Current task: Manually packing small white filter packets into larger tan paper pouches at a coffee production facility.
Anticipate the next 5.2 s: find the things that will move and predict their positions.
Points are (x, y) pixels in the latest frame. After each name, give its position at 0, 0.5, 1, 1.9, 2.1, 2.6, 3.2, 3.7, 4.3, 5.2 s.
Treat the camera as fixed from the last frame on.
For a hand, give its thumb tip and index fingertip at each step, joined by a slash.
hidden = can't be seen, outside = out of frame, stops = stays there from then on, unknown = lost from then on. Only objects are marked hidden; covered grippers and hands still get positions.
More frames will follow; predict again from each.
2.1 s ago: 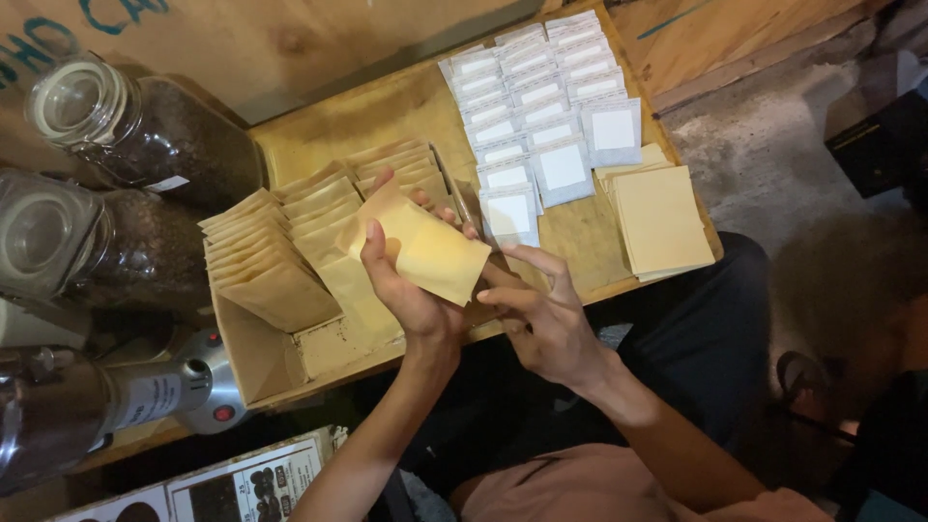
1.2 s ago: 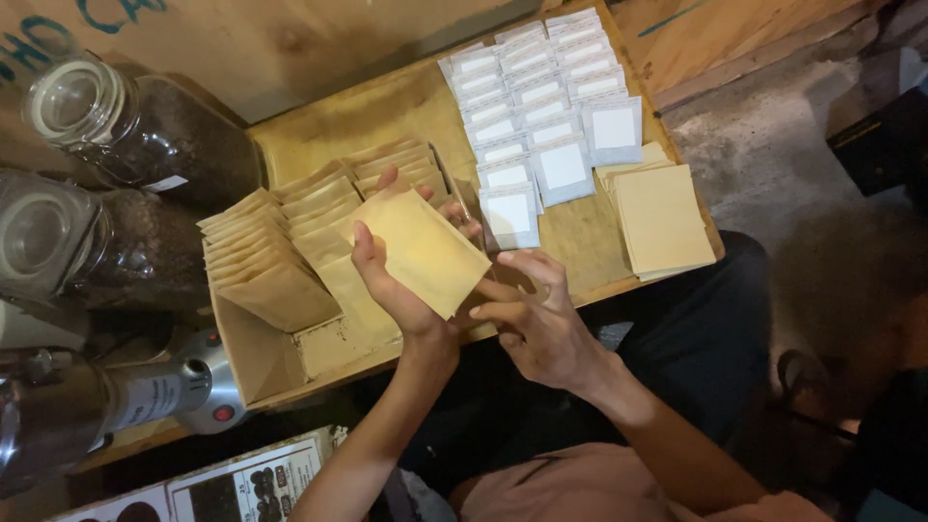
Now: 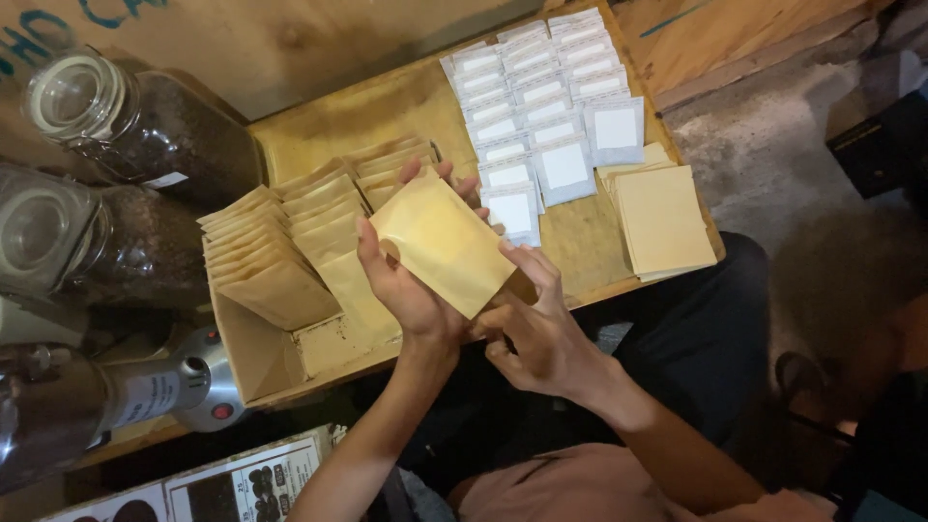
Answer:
tan paper pouch: (441, 242) (440, 244) (442, 239) (486, 237) (496, 229) (505, 232) (550, 243) (547, 254) (542, 268) (543, 263)
left hand: (356, 221)/(413, 164) (351, 218)/(413, 161) (360, 219)/(425, 167) (479, 226)/(458, 161) (508, 242)/(468, 164) (500, 227)/(445, 171) (545, 262)/(531, 230) (529, 244)/(522, 257) (533, 251)/(525, 246) (519, 247)/(516, 242)
right hand: (495, 324)/(478, 328) (493, 323)/(478, 328) (474, 344)/(478, 324) (509, 250)/(538, 227) (523, 244)/(555, 228) (541, 240)/(536, 205) (552, 235)/(564, 231) (547, 231)/(552, 234) (539, 252)/(549, 241) (561, 229)/(555, 217)

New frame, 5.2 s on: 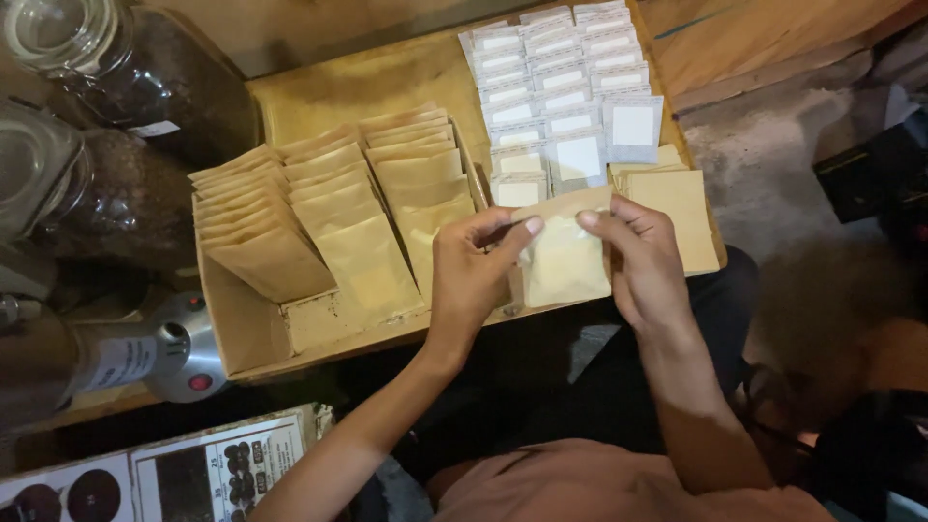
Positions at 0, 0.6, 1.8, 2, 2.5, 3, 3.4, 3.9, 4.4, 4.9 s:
tan paper pouch: (563, 249) (541, 289) (561, 255) (564, 255) (560, 242) (560, 245) (562, 245) (594, 177) (455, 125) (355, 253)
left hand: (543, 230)/(539, 225) (559, 248)/(573, 238) (551, 230)/(537, 234) (550, 235)/(539, 239) (535, 217)/(531, 224) (532, 222)/(530, 227) (529, 220)/(531, 224) (508, 220)/(487, 192) (486, 258)/(474, 245) (448, 263)/(439, 262)
right hand: (582, 216)/(576, 203) (554, 280)/(529, 223) (572, 232)/(580, 202) (570, 231)/(575, 212) (606, 207)/(592, 198) (598, 211)/(588, 203) (589, 210)/(587, 223) (623, 167)/(630, 160) (481, 125)/(486, 111) (339, 242)/(337, 224)

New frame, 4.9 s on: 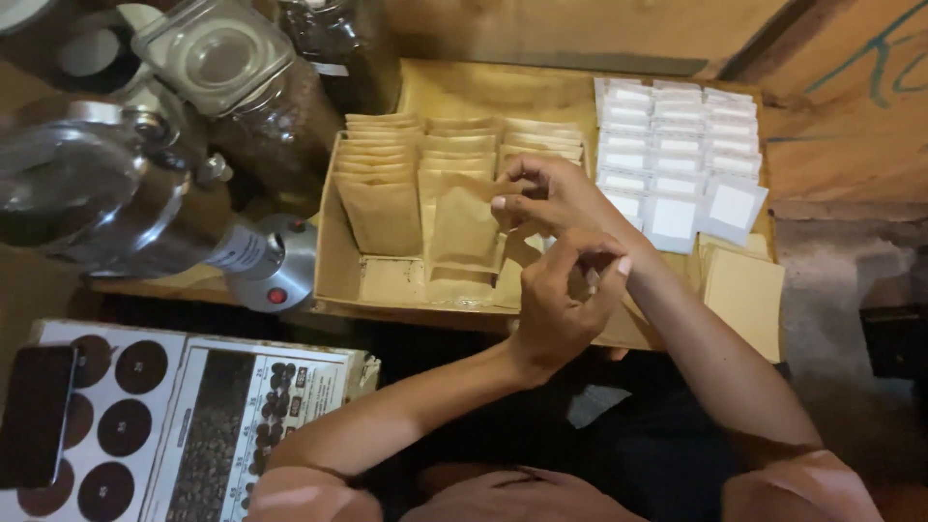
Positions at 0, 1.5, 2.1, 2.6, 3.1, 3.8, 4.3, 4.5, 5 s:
tan paper pouch: (470, 229) (376, 234) (382, 236) (389, 230) stops
tan paper pouch: (742, 303) (742, 303) (742, 303) (742, 303) (737, 308) (771, 305) (647, 272) (637, 245) (649, 256)
left hand: (625, 259)/(620, 254) (522, 321)/(519, 316) (524, 322)/(520, 317) (529, 323)/(528, 309) (592, 310)/(591, 297) (718, 261)/(713, 251) (693, 237)/(692, 243) (667, 217)/(666, 229) (702, 229)/(687, 230)
right hand: (496, 210)/(499, 194) (395, 215)/(386, 198) (418, 200)/(405, 189) (757, 254)/(774, 241) (777, 324)/(822, 316) (842, 331)/(865, 317) (717, 302)/(734, 274) (723, 289)/(742, 275) (738, 274)/(776, 287)

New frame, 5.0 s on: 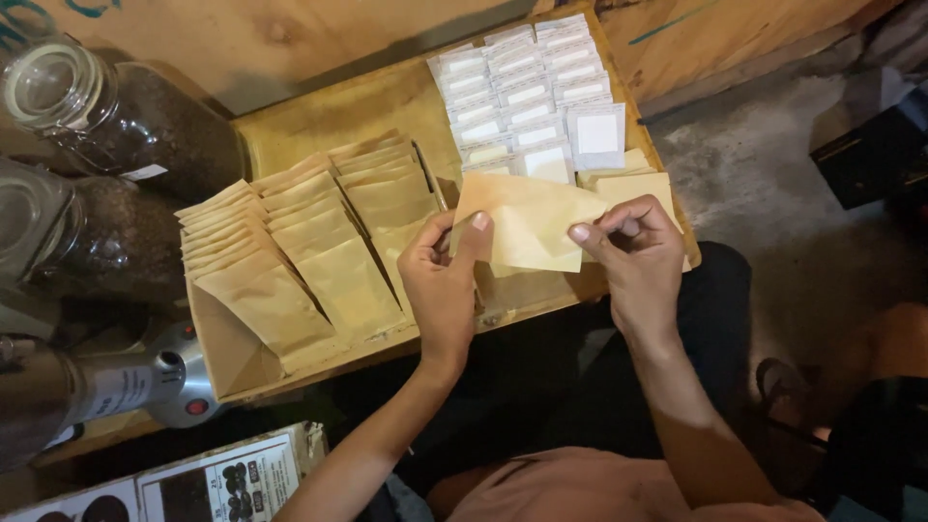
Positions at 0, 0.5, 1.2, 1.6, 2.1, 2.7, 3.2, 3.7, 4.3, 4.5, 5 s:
tan paper pouch: (529, 222) (532, 221) (535, 224) (548, 232) (554, 240) (552, 244) (471, 228) (372, 240) (327, 214) (362, 223) (385, 223)
left hand: (488, 214)/(484, 216) (477, 216)/(487, 225) (489, 221)/(496, 210) (495, 226)/(500, 217) (480, 218)/(503, 224) (476, 223)/(498, 231) (378, 220)/(369, 194) (335, 195)/(316, 161) (315, 177)/(229, 149) (300, 199)/(311, 159) (296, 205)/(351, 181)
right hand: (566, 228)/(605, 225) (571, 225)/(578, 235) (607, 239)/(587, 225) (611, 257)/(574, 231) (616, 261)/(587, 255) (644, 266)/(580, 240) (529, 334)/(500, 246) (412, 374)/(388, 257) (531, 226)/(537, 210) (488, 237)/(525, 211) (487, 246)/(524, 199)

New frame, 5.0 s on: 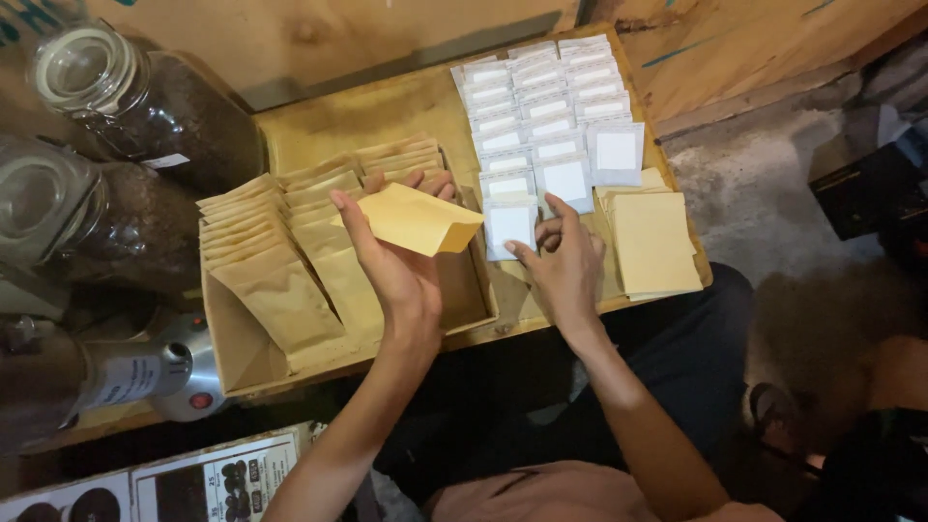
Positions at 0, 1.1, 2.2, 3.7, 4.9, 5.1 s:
tan paper pouch: (410, 219) (410, 212) (435, 216) (436, 223) (414, 229) (412, 227)
white filter packet: (512, 228) (565, 240) (539, 256) (506, 268) (475, 284) (472, 283)
left hand: (328, 195)/(379, 174) (336, 194)/(370, 181) (408, 188)/(398, 176) (383, 191)/(400, 176) (344, 202)/(380, 164) (342, 203)/(381, 162)
right hand: (505, 249)/(545, 204) (554, 242)/(587, 239) (538, 254)/(536, 245) (527, 274)/(545, 264) (501, 291)/(496, 297) (494, 294)/(493, 295)

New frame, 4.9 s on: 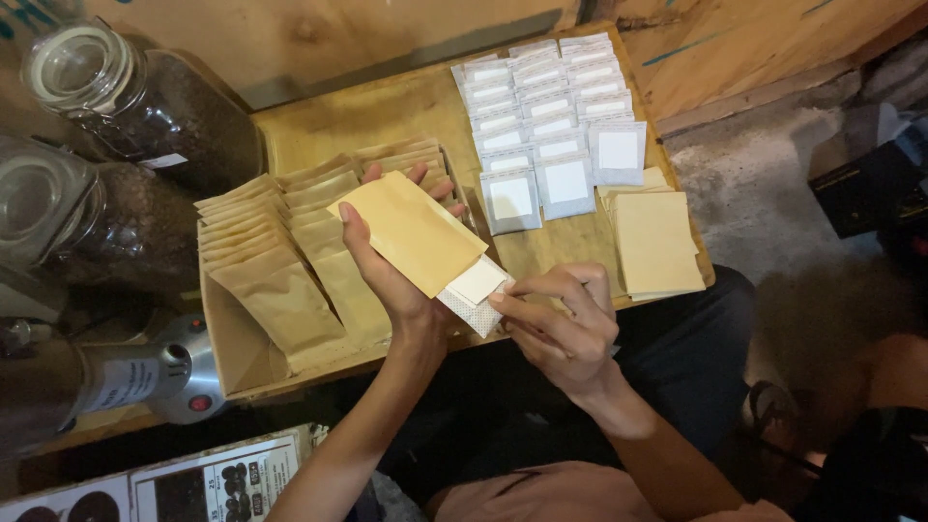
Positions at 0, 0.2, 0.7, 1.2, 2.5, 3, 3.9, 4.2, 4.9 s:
tan paper pouch: (410, 233) (409, 231) (418, 234) (418, 222) (416, 224) (445, 211) (419, 222) stops
white filter packet: (471, 290) (470, 289) (465, 285) (458, 289) (455, 288) (459, 280) (467, 265) (470, 266) hidden
left hand: (340, 207)/(376, 169) (338, 208)/(377, 167) (347, 204)/(387, 166) (347, 199)/(395, 137) (379, 203)/(401, 143) (377, 204)/(407, 146) (371, 188)/(420, 168) (376, 193)/(409, 153) (349, 196)/(427, 176)
right hand: (497, 295)/(492, 301) (491, 299)/(490, 299) (485, 293)/(478, 294) (480, 306)/(473, 294) (465, 300)/(465, 278) (495, 270)/(504, 251) (469, 296)/(465, 264) (466, 304)/(465, 263) (462, 318)/(462, 270)

